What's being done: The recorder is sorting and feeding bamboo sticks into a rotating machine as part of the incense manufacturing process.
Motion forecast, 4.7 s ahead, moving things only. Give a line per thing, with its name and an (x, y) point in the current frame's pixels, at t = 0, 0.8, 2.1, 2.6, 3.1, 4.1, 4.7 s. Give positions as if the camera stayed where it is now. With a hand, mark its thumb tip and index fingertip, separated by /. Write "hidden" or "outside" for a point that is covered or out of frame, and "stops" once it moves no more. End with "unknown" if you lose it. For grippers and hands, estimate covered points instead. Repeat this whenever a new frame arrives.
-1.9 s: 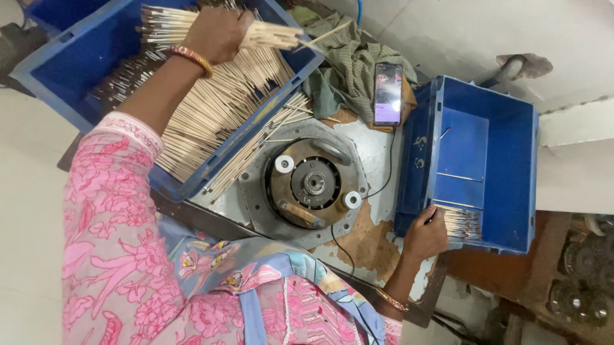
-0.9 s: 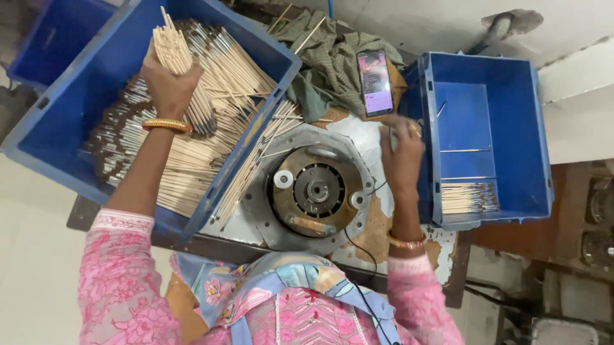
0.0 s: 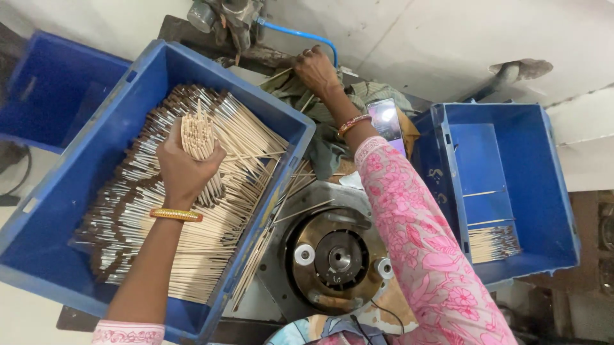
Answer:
large bundle of dark-tipped wooden sticks: (201, 155) (206, 155) (312, 314) outside (299, 321) (309, 311) (286, 299)
small bunch of wooden sticks: hidden hidden hidden hidden (358, 293) (332, 295) (419, 258)
single wooden stick: (309, 101) (311, 87) hidden hidden hidden hidden hidden
left hand: (220, 142)/(203, 127) (226, 142)/(207, 126) (331, 314)/(325, 289) (334, 334)/(336, 309) (319, 317)/(308, 285) (323, 312)/(315, 283) (309, 292)/(299, 273)
right hand: (300, 67)/(299, 64) (344, 88)/(339, 79) (355, 299)/(351, 283) (316, 320)/(303, 306) (364, 286)/(364, 281) (349, 296)/(346, 289) (399, 271)/(391, 270)

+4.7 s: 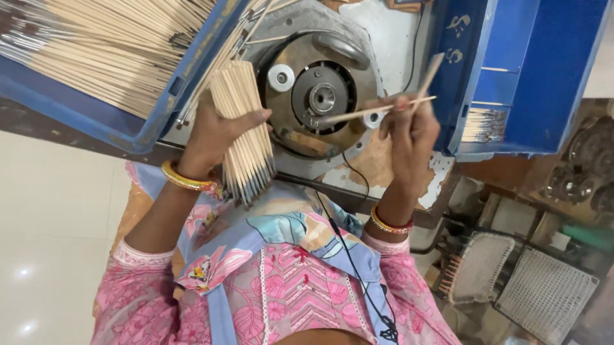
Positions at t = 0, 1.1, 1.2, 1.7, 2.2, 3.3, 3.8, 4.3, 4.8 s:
large bundle of dark-tipped wooden sticks: (242, 129) (256, 152) (244, 154) (264, 144) (244, 157) (271, 143) (243, 151) (262, 139) (254, 152)
small bunch of wooden sticks: (417, 98) (353, 96) (339, 98) (307, 136) (333, 98) (307, 138) (328, 93) (388, 112) (346, 121)
left hand: (272, 124)/(262, 103) (275, 138)/(271, 122) (261, 137)/(261, 125) (286, 151)/(280, 119) (261, 147)/(258, 133) (292, 153)/(290, 119) (260, 139)/(255, 119) (289, 142)/(285, 116) (278, 144)/(273, 120)
right hand: (387, 111)/(377, 112) (363, 111)/(363, 97) (346, 109)/(350, 94) (322, 146)/(327, 131) (332, 101)/(330, 94) (323, 147)/(318, 132) (338, 105)/(342, 85) (360, 116)/(363, 104) (321, 126)/(319, 110)

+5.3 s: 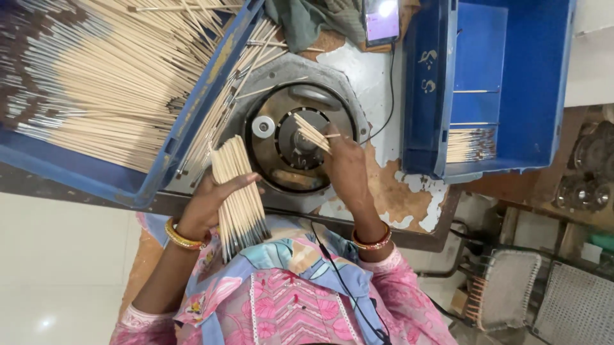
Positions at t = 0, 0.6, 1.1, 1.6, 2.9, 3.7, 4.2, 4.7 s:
large bundle of dark-tipped wooden sticks: (238, 195) (251, 187) (240, 194) (237, 192) (256, 184) (249, 186) (238, 201) (247, 180)
small bunch of wooden sticks: (316, 135) (368, 156) (325, 153) (307, 130) (290, 173) (272, 173) (302, 137) (337, 129)
left hand: (250, 178)/(248, 163) (272, 183)/(271, 164) (258, 188)/(253, 162) (250, 175)/(250, 165) (278, 188)/(279, 156) (273, 188)/(272, 166) (247, 185)/(246, 168) (269, 177)/(267, 165)
right hand: (327, 147)/(325, 123) (337, 158)/(335, 149) (314, 166)/(303, 152) (321, 141)/(319, 127) (295, 184)/(297, 173) (294, 180)/(290, 163) (316, 148)/(312, 131) (336, 153)/(334, 144)

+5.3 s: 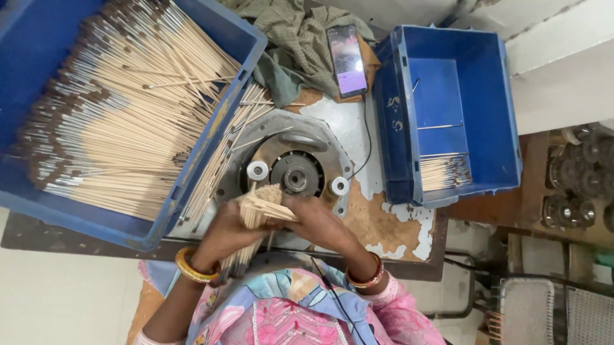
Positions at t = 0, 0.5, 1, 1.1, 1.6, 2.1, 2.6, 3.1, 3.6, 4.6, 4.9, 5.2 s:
large bundle of dark-tipped wooden sticks: (249, 225) (230, 248) (252, 238) (256, 241) (230, 237) (237, 235) (231, 239) (252, 226) (227, 245) (243, 226) (248, 235) (228, 240)
small bunch of wooden sticks: (274, 209) (292, 183) (277, 225) (282, 226) (364, 199) (326, 190) (301, 188) (280, 222) (290, 182) (276, 208) (311, 177) (288, 181)
left hand: (269, 230)/(268, 205) (239, 229)/(240, 222) (273, 243)/(280, 221) (276, 245)/(283, 224) (242, 219)/(240, 207) (255, 228)/(250, 213) (241, 223)/(243, 217) (269, 232)/(266, 210) (241, 233)/(240, 225) (262, 226)/(259, 206) (262, 223)/(261, 209) (241, 228)/(240, 218)
right hand: (282, 219)/(284, 205) (304, 188)/(300, 174) (284, 238)/(285, 223) (285, 238)/(289, 224) (336, 192)/(338, 186) (300, 192)/(295, 185) (315, 196)/(312, 173) (291, 227)/(286, 210) (304, 191)/(300, 176) (288, 210)/(283, 192) (317, 197)/(320, 180) (303, 191)/(302, 171)

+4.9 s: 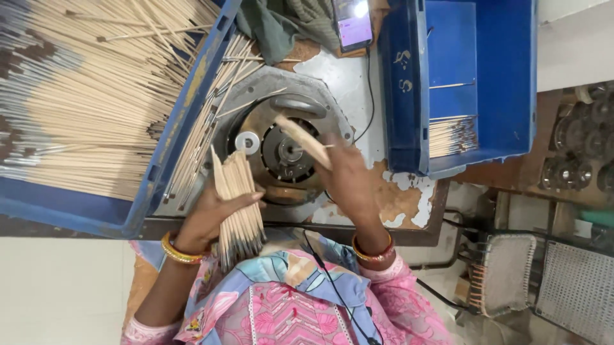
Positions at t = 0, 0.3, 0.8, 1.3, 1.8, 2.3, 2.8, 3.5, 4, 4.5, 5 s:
large bundle of dark-tipped wooden sticks: (238, 208) (216, 213) (229, 197) (229, 209) (220, 208) (234, 203) (219, 212) (215, 207) (228, 201) (219, 210) (227, 204)
small bunch of wooden sticks: (307, 143) (280, 147) (319, 142) (291, 170) (288, 144) (281, 195) (285, 149) (286, 140) (318, 170) (292, 149) (290, 149)
left hand: (253, 195)/(251, 179) (230, 200)/(228, 188) (250, 193)/(246, 177) (251, 202)/(246, 185) (231, 195)/(234, 184) (258, 199)/(253, 176) (233, 203)/(231, 192) (233, 200)/(237, 184) (247, 200)/(250, 178) (238, 206)/(235, 195) (241, 193)/(237, 179)
right hand: (314, 166)/(318, 146) (298, 158)/(296, 135) (317, 161)/(318, 150) (289, 173)/(286, 158) (304, 157)/(303, 133) (281, 202)/(280, 182) (299, 158)/(297, 137) (292, 150)/(295, 142) (297, 186)/(284, 167) (297, 162)/(295, 149) (308, 154)/(307, 138)

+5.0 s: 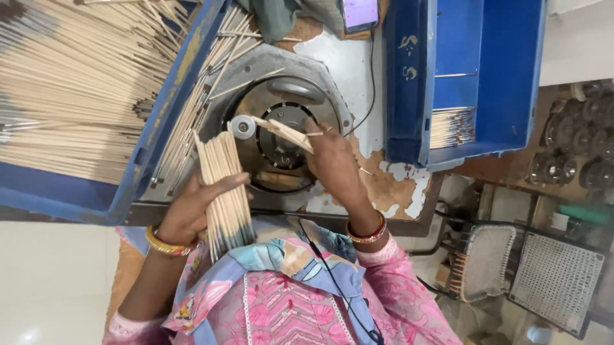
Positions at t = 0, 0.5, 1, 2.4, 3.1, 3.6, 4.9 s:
large bundle of dark-tipped wooden sticks: (224, 192) (229, 183) (219, 191) (224, 177) (237, 183) (221, 197) (211, 189)
small bunch of wooden sticks: (293, 136) (262, 180) (283, 133) (332, 140) (278, 181) (289, 140) (283, 170)
left hand: (239, 181)/(235, 166) (254, 190)/(250, 162) (226, 181)/(228, 173) (250, 180)/(245, 167) (260, 187)/(254, 161) (240, 189)/(233, 171) (220, 176)/(219, 160)
right hand: (311, 143)/(311, 126) (282, 184)/(277, 161) (300, 145)/(300, 120) (315, 157)/(322, 144) (285, 187)/(283, 169) (302, 149)/(301, 123) (273, 189)/(266, 183)

